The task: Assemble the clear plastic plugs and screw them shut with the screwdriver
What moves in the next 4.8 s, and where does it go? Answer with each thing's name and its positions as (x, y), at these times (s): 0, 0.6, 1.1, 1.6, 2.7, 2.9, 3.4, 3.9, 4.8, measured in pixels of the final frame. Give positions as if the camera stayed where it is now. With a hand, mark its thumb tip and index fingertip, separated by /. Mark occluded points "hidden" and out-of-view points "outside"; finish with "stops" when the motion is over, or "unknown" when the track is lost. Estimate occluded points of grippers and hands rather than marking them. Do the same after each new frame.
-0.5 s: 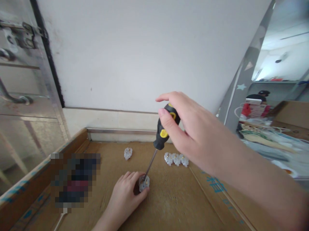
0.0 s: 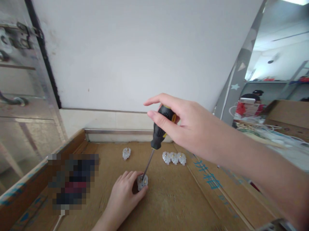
black and yellow screwdriver: (157, 140) (152, 139) (147, 144) (151, 139) (153, 147) (153, 144) (151, 144) (140, 133) (147, 139)
right hand: (149, 112)/(148, 105) (146, 115)/(138, 114) (134, 125)/(133, 115) (138, 110)/(150, 108) (138, 115)/(138, 117) (139, 117)/(145, 113) (146, 118)/(142, 116) (112, 105)/(112, 116) (124, 97)/(135, 108)

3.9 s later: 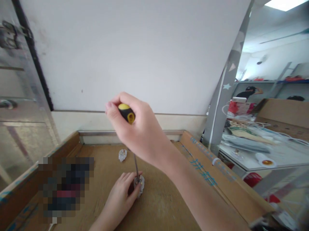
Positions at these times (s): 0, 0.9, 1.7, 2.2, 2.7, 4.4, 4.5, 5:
black and yellow screwdriver: (131, 133) (138, 139) (150, 134) (181, 124) (172, 135) (171, 142) (166, 146) (158, 151)
clear plastic plug: (140, 185) (139, 184) (139, 186) (137, 187) (134, 188) (135, 186) stops
right hand: (101, 105)/(102, 117) (113, 97)/(127, 108) (139, 99)/(144, 101) (189, 74)/(193, 91) (171, 98)/(176, 111) (177, 99)/(180, 118) (178, 94)/(179, 118) (163, 105)/(167, 126)

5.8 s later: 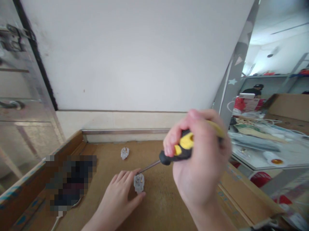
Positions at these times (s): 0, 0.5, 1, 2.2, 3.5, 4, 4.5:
black and yellow screwdriver: (170, 156) (188, 151) (178, 147) (181, 145) (154, 146) (147, 136) (155, 135)
clear plastic plug: (139, 183) (139, 166) (137, 153) (132, 157) stops
clear plastic plug body: (163, 157) (163, 157) (163, 157) (165, 157) (145, 183) (146, 184) (147, 185)
left hand: (138, 188)/(138, 171) (139, 168)/(141, 162) (136, 152)/(137, 146) (166, 158)/(169, 156) (150, 184)/(151, 176) stops
right hand: (195, 107)/(193, 133) (189, 107)/(193, 122) (176, 104)/(179, 119) (181, 105)/(185, 117) (161, 98)/(165, 119) (136, 99)/(152, 115) (155, 117)/(154, 121)

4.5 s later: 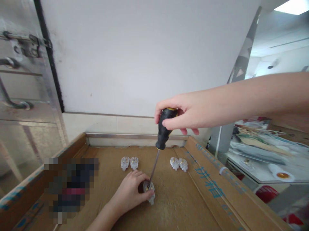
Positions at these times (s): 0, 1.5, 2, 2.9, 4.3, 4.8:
clear plastic plug body: (150, 192) (150, 190) (148, 190) stops
left hand: (151, 192)/(151, 184) (151, 190)/(152, 184) (155, 198)/(153, 179) (149, 185)/(150, 180) stops
right hand: (162, 125)/(160, 128) (160, 128)/(160, 130) (157, 131)/(153, 128) (154, 138)/(147, 129) (159, 132)/(146, 122) (155, 128)/(148, 116)

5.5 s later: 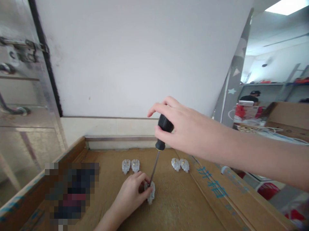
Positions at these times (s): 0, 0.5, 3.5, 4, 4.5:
black and yellow screwdriver: (160, 144) (162, 144) (180, 195) stops
left hand: (149, 187)/(149, 186) (150, 191)/(151, 180) (145, 181)/(148, 178) (152, 197)/(152, 179) (154, 210)/(155, 177)

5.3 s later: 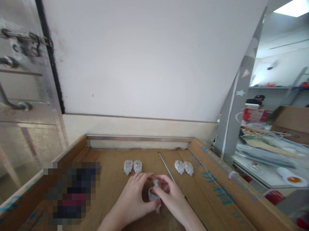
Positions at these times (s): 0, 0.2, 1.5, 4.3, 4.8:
clear plastic plug cover: (157, 184) (158, 182) (158, 178) (171, 177) (170, 177)
brass plug pin: hidden (153, 181) (152, 177) (139, 198) (139, 198)
left hand: (155, 202)/(156, 179) (151, 189)/(154, 182) (150, 179)/(152, 180) unknown
right hand: (156, 187)/(153, 179) (155, 183)/(153, 176) (154, 179)/(154, 168) (164, 178)/(167, 169) (165, 177)/(167, 169)

